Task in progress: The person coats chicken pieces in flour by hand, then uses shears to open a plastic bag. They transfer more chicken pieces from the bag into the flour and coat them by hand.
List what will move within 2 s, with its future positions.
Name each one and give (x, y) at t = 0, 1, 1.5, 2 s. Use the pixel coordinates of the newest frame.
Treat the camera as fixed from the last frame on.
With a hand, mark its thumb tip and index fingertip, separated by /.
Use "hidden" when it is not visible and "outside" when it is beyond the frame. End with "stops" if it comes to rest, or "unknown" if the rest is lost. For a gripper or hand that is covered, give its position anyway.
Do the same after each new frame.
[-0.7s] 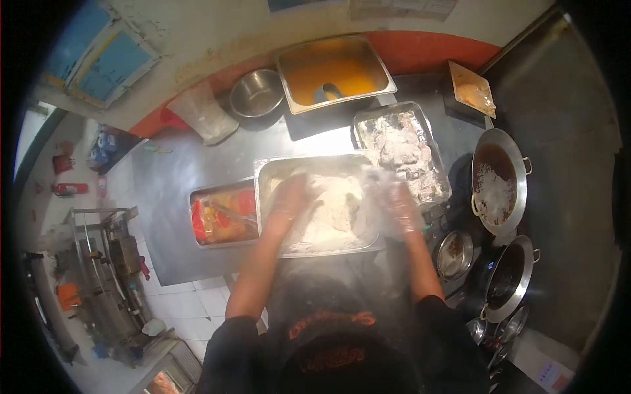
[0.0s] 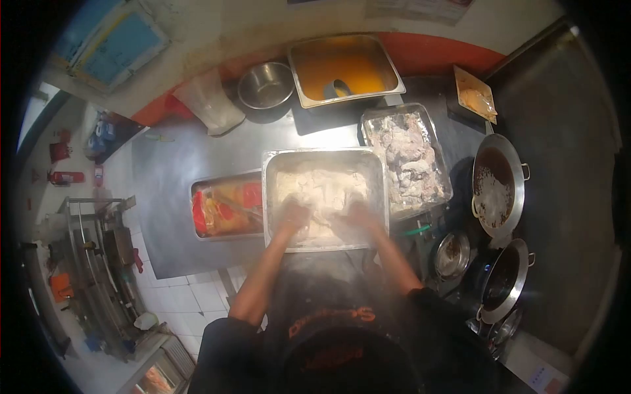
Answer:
flour-coated chicken piece: (327, 215) (318, 188) (299, 181) (405, 168)
left hand: (311, 211)/(315, 199) (300, 199)/(291, 185) (297, 199)/(287, 184) (406, 192)/(400, 167)
right hand: (326, 215)/(346, 193) (351, 205)/(354, 194) (366, 204)/(370, 196) (438, 209)/(443, 202)

